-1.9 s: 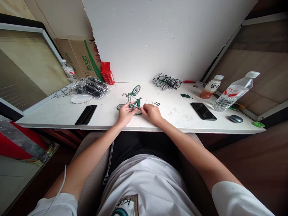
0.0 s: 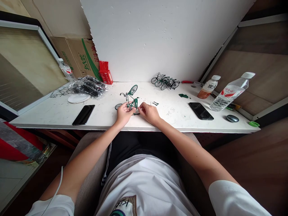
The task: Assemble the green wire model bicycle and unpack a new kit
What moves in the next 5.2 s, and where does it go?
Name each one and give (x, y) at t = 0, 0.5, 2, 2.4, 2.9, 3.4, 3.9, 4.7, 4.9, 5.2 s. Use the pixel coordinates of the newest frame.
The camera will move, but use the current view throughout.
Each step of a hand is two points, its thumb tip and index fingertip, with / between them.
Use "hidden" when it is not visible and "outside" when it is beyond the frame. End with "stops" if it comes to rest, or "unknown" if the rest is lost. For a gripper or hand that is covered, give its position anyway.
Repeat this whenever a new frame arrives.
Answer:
right hand: (139, 108)/(140, 109) (138, 108)/(140, 110) (139, 108)/(140, 110) (138, 108)/(141, 111) (138, 108)/(142, 114) (139, 109)/(141, 111) (138, 108)/(141, 114) stops

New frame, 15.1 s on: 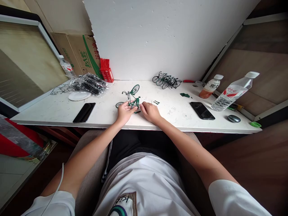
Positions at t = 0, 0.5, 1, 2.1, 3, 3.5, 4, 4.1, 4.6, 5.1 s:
green wire model bicycle: (132, 98) (132, 97) (132, 97) (135, 97) (128, 100) stops
small dark screwdriver: (137, 112) (137, 112) (137, 112) (137, 112) (145, 122) hidden hidden hidden hidden hidden
left hand: (138, 107)/(134, 100) (138, 107)/(134, 100) (138, 107)/(134, 100) (137, 105)/(132, 103) (132, 100)/(130, 102) (132, 100)/(131, 102) (132, 100)/(130, 103) (133, 100)/(131, 103) (133, 101)/(130, 102) (131, 99)/(129, 102)
right hand: (140, 105)/(141, 109) (139, 106)/(142, 111) (139, 106)/(142, 111) (142, 103)/(142, 107) (141, 123)/(142, 118) (140, 126)/(146, 124) (147, 146)/(145, 149) (146, 146)/(143, 148) (143, 145)/(139, 142) (138, 147)/(134, 146)

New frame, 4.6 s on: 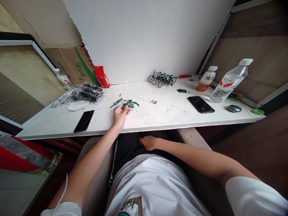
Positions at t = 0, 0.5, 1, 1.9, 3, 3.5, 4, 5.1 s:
green wire model bicycle: (124, 103) (123, 103) (123, 103) (125, 104) (124, 103) (125, 104) (127, 103) (109, 100)
left hand: (129, 104)/(127, 105) (127, 102)/(126, 105) (127, 103)/(125, 105) (133, 107)/(130, 104) (132, 106)/(128, 105) (131, 106)/(127, 105) (131, 106)/(128, 105) (112, 101)/(110, 101)
right hand: (146, 146)/(141, 144) (139, 150)/(135, 149) (146, 108)/(145, 105) (136, 108)/(133, 107) (138, 108)/(137, 109) (136, 110)/(134, 108) (137, 107)/(136, 106) (123, 116)/(121, 109)

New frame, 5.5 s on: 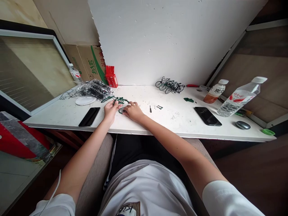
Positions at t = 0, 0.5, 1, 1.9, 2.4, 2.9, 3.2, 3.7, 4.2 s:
green wire model bicycle: (116, 100) (114, 97) (119, 98) (131, 104) stops
loose model bicycle wheel: (122, 110) (122, 108) (137, 109) (143, 118) stops
left hand: (119, 100)/(116, 101) (117, 97)/(115, 99) (123, 99)/(120, 101) (129, 106)/(130, 105) stops
right hand: (122, 114)/(125, 111) (126, 107)/(124, 108) (138, 101)/(134, 103) (138, 109)/(137, 111) stops

